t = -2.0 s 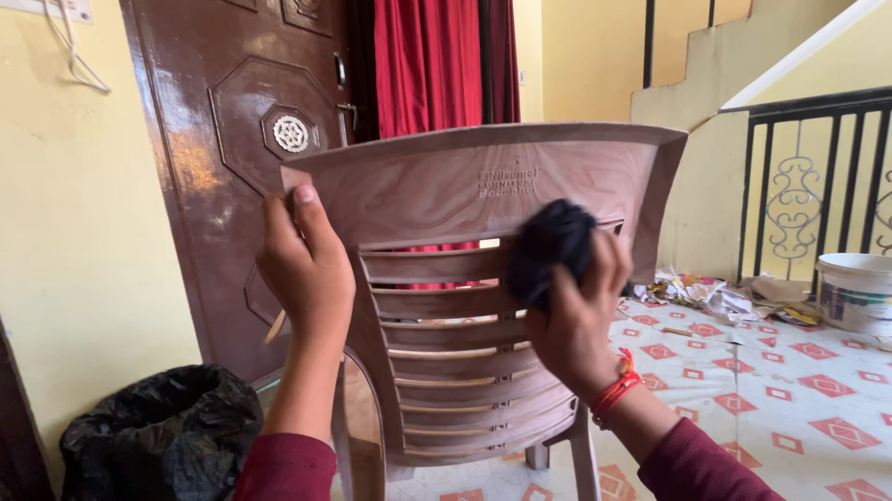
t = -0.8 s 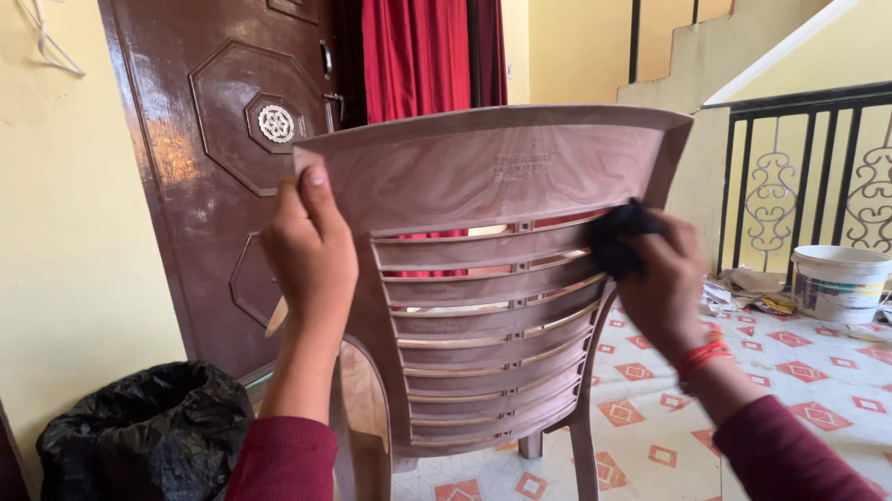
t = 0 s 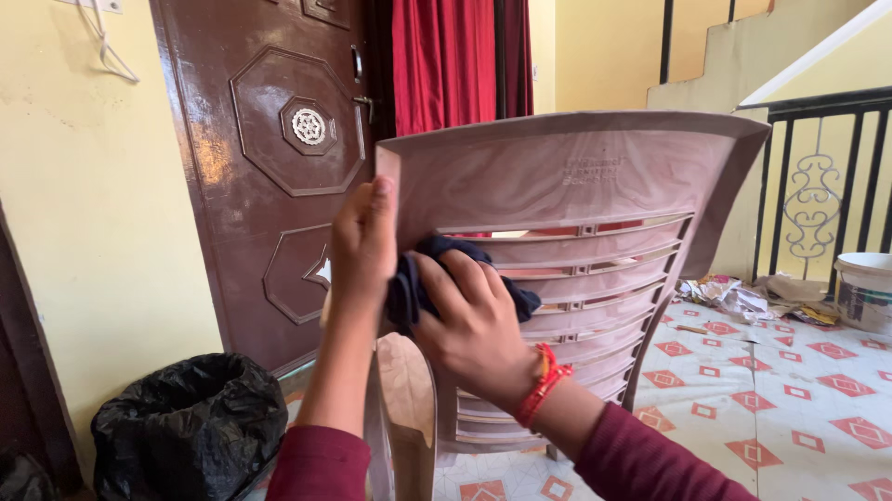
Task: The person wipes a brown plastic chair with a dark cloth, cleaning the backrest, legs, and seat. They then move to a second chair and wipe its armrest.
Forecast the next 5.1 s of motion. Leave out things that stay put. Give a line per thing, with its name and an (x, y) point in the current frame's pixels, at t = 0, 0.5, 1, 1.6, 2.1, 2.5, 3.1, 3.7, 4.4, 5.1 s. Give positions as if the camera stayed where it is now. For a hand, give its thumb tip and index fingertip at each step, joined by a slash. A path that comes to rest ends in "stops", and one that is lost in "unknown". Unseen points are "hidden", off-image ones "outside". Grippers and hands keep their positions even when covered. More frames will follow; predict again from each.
dark navy cloth: (443, 283) (542, 274) (449, 306) (665, 282) (435, 310) (498, 336) (491, 346) (571, 340) (480, 373) (558, 374)
left hand: (380, 183)/(381, 226) (383, 171)/(377, 220) (381, 176)/(381, 226) (369, 167)/(374, 211) (375, 174)/(381, 217) (382, 174)/(383, 216) (377, 170)/(379, 215) (374, 172)/(382, 208) (397, 265)/(351, 245) (414, 344)/(433, 343)
right hand: (418, 329)/(416, 299) (538, 304)/(536, 263) (452, 354)/(451, 335) (662, 288)/(661, 272) (413, 349)/(412, 332) (505, 380)/(503, 363) (482, 387)/(479, 371) (587, 366)/(593, 352) (488, 417)/(488, 403) (569, 401)/(575, 384)

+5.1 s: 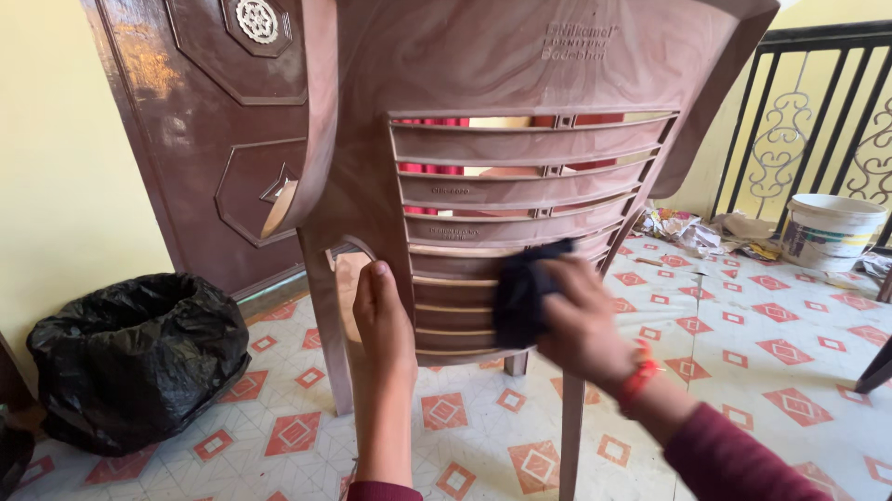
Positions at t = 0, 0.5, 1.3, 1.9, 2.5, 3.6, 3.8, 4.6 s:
dark navy cloth: (527, 295) (484, 323) (582, 374) (527, 335) (494, 330) (427, 322) (442, 339) (591, 348)
left hand: (377, 266)/(399, 266) (373, 271)/(396, 299) (393, 275)/(413, 307) (394, 284)/(413, 311) (390, 283)/(408, 302) (390, 286)/(411, 307) (391, 286)/(404, 319) (392, 285)/(413, 304)
right hand: (536, 322)/(543, 304) (504, 356)/(509, 335) (598, 353)/(583, 315) (551, 347)/(554, 303) (499, 361)/(491, 318) (433, 359)/(417, 323) (454, 369)/(434, 332) (602, 365)/(609, 316)

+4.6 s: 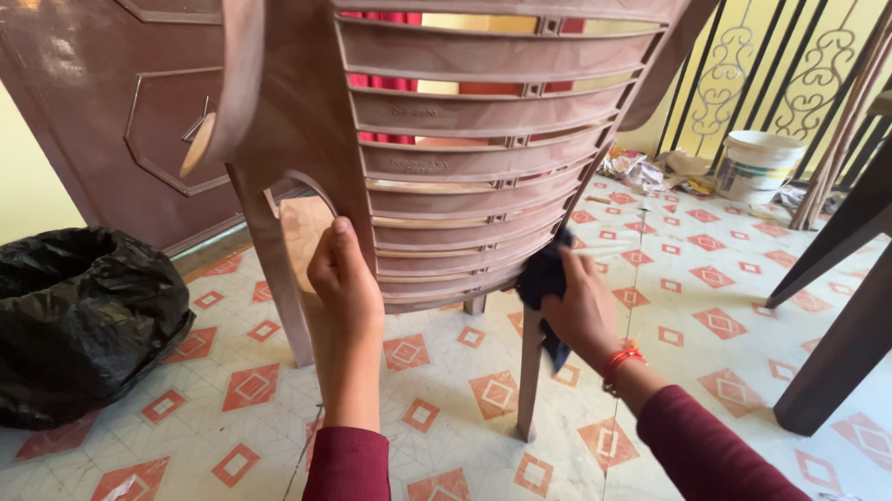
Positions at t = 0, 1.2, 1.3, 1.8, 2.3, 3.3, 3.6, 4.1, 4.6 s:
dark navy cloth: (546, 285) (539, 290) (535, 292) (489, 308) (493, 300) (532, 299) (524, 306) (431, 356) (373, 355)
left hand: (340, 226)/(365, 247) (344, 226)/(367, 249) (345, 226)/(363, 257) (341, 223)/(355, 261) (336, 221)/(356, 256) (347, 223)/(354, 270) (342, 226)/(352, 268) (340, 241)/(353, 280) (329, 319)/(325, 309)
right hand: (557, 300)/(563, 253) (559, 277)/(554, 253) (554, 279)/(546, 258) (510, 302)/(505, 275) (515, 298)/(516, 285) (556, 285)/(556, 249) (537, 298)/(542, 272) (462, 337)/(453, 309) (393, 340)/(389, 310)

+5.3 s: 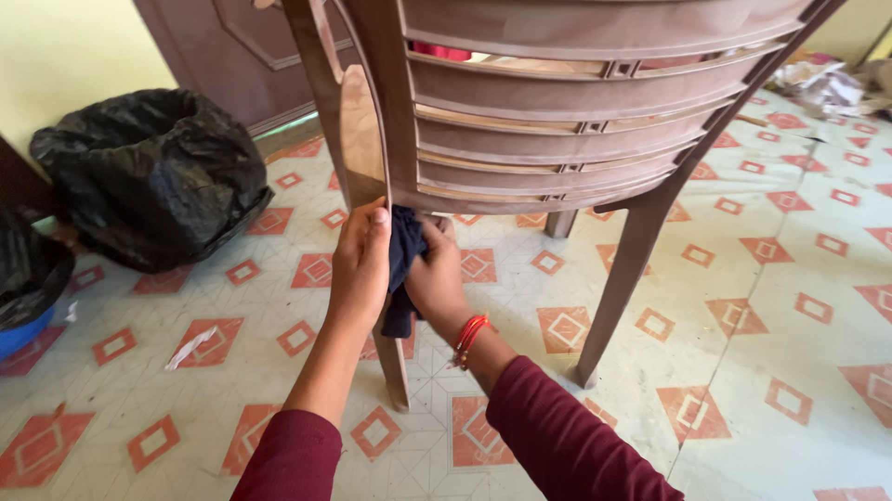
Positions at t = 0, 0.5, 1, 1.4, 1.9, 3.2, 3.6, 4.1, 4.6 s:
dark navy cloth: (403, 257) (418, 277) (417, 317) (404, 286) (416, 406) (628, 234) (621, 228) (633, 224) (629, 211)
left hand: (380, 212)/(388, 202) (387, 220)/(398, 209) (387, 225)/(400, 230) (386, 235)/(400, 234) (389, 244)/(391, 228) (642, 224)/(628, 212) (627, 207)/(610, 216) (631, 213)/(622, 200) (633, 197)/(616, 183)
right hand: (400, 238)/(401, 212) (432, 255)/(423, 232) (415, 318)/(408, 296) (400, 320)/(406, 280) (409, 395)/(410, 380) (643, 290)/(637, 228) (643, 255)/(661, 197) (648, 247)/(639, 215) (652, 251)/(645, 212)

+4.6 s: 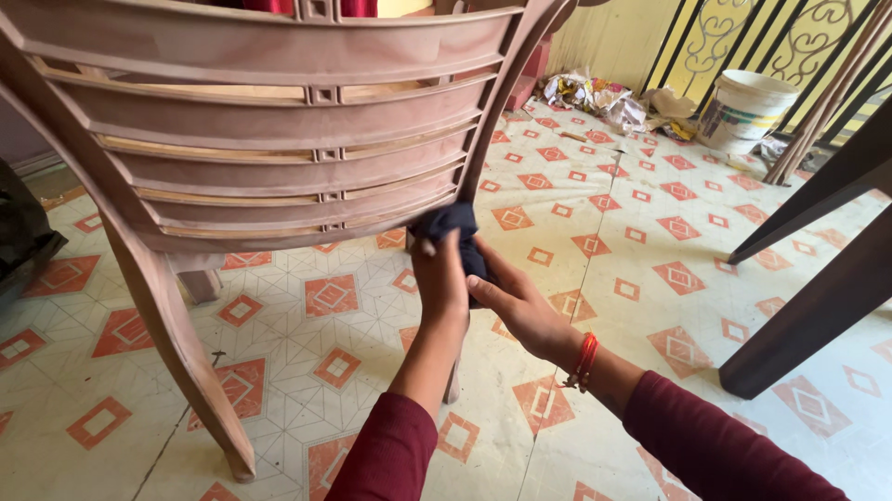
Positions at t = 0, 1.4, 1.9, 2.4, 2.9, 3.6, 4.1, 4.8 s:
dark navy cloth: (453, 237) (429, 234) (435, 264) (455, 243) (453, 303) (444, 364) (440, 380) (440, 368)
left hand: (451, 224)/(440, 209) (411, 225)/(401, 216) (431, 244)/(430, 253) (445, 227)/(432, 224) (451, 272)/(445, 281) (440, 340)/(440, 346) (446, 379)/(427, 369) (445, 375)/(431, 356)
right hand: (474, 278)/(469, 236) (465, 279)/(464, 239) (463, 282)/(464, 239) (473, 281)/(468, 241) (476, 283)/(470, 241) (482, 333)/(483, 297) (491, 334)/(493, 301) (491, 336)/(493, 305)

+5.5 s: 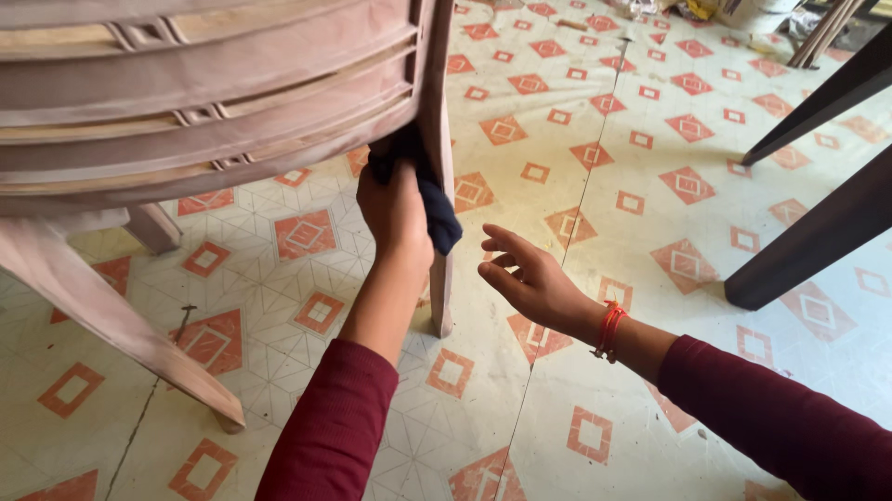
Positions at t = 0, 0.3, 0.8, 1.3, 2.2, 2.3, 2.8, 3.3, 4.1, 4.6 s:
dark navy cloth: (422, 188) (426, 182) (394, 153) (403, 183) (411, 195) (378, 189) (379, 205) (95, 301) (132, 285) (248, 182)
left hand: (406, 157)/(407, 160) (413, 152)/(402, 155) (397, 134)/(350, 123) (362, 152)/(348, 175) (310, 263)/(312, 242) (190, 282)/(204, 275) outside outside outside outside
right hand: (486, 271)/(488, 228) (485, 268)/(487, 223) (488, 265)/(492, 221) (494, 266)/(498, 221) (421, 210)/(438, 142) (383, 205)/(407, 142) (373, 203)/(398, 165) (69, 292)/(70, 233) (140, 231)/(132, 203) (225, 208)/(207, 162)

